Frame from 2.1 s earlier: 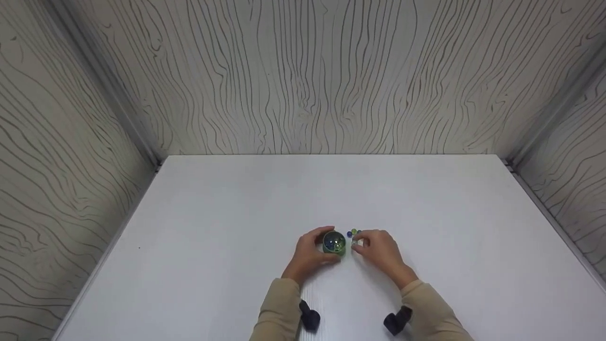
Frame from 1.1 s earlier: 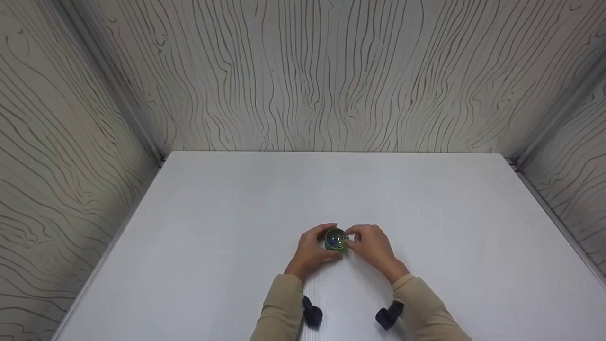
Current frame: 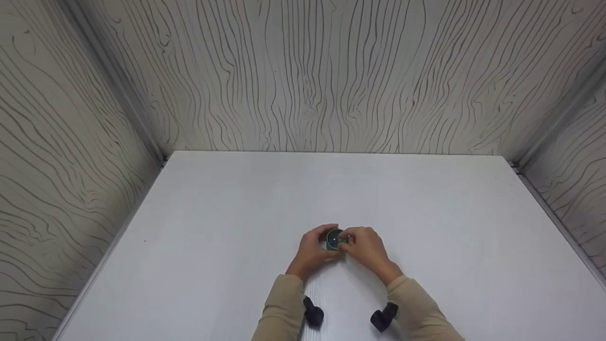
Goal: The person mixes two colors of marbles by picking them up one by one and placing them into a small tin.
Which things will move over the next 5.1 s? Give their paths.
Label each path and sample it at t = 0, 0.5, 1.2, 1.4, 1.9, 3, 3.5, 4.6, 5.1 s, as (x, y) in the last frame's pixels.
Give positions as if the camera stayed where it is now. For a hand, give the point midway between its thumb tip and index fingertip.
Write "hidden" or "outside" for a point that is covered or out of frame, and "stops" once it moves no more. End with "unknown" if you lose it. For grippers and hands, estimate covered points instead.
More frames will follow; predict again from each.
right hand: (347, 249) (347, 251) (352, 251) (354, 251) (360, 250) (367, 248) stops

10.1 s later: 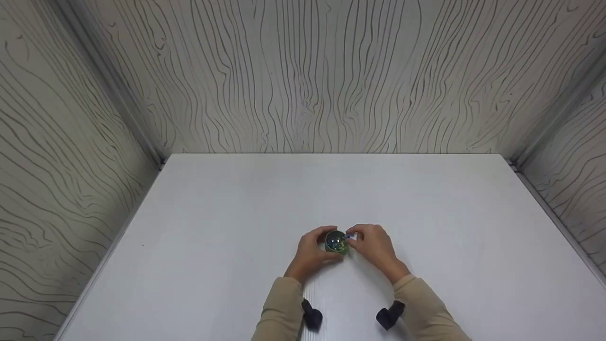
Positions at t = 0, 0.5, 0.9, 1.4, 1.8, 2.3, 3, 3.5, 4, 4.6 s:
right hand: (354, 246) (352, 246) (350, 246) (349, 246) (350, 246) (353, 247) (357, 247) (361, 248) (367, 249) (373, 248)

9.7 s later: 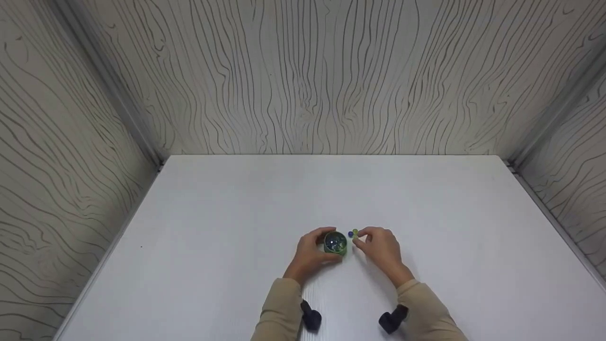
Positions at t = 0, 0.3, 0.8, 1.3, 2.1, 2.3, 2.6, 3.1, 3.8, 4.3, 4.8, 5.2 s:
light green marble: (355, 238) (352, 238) (350, 237) (345, 238) (341, 237) (340, 237) (339, 237) (337, 238) (333, 240) hidden hidden hidden
right hand: (363, 247) (360, 246) (358, 246) (353, 247) (349, 247) (347, 247) (346, 247) (344, 248) (341, 250) (341, 250) (344, 251) (349, 249)

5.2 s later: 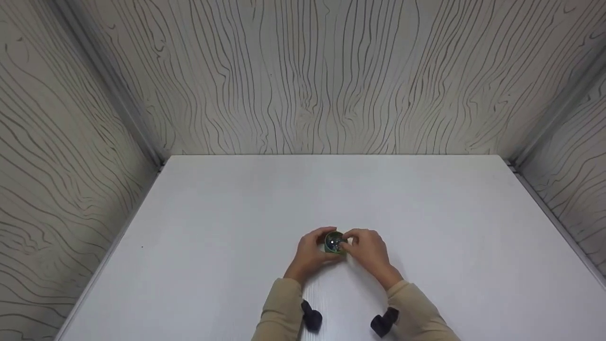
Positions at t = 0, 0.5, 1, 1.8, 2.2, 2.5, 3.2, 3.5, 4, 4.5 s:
right hand: (349, 249) (354, 249) (358, 247) (366, 246) stops

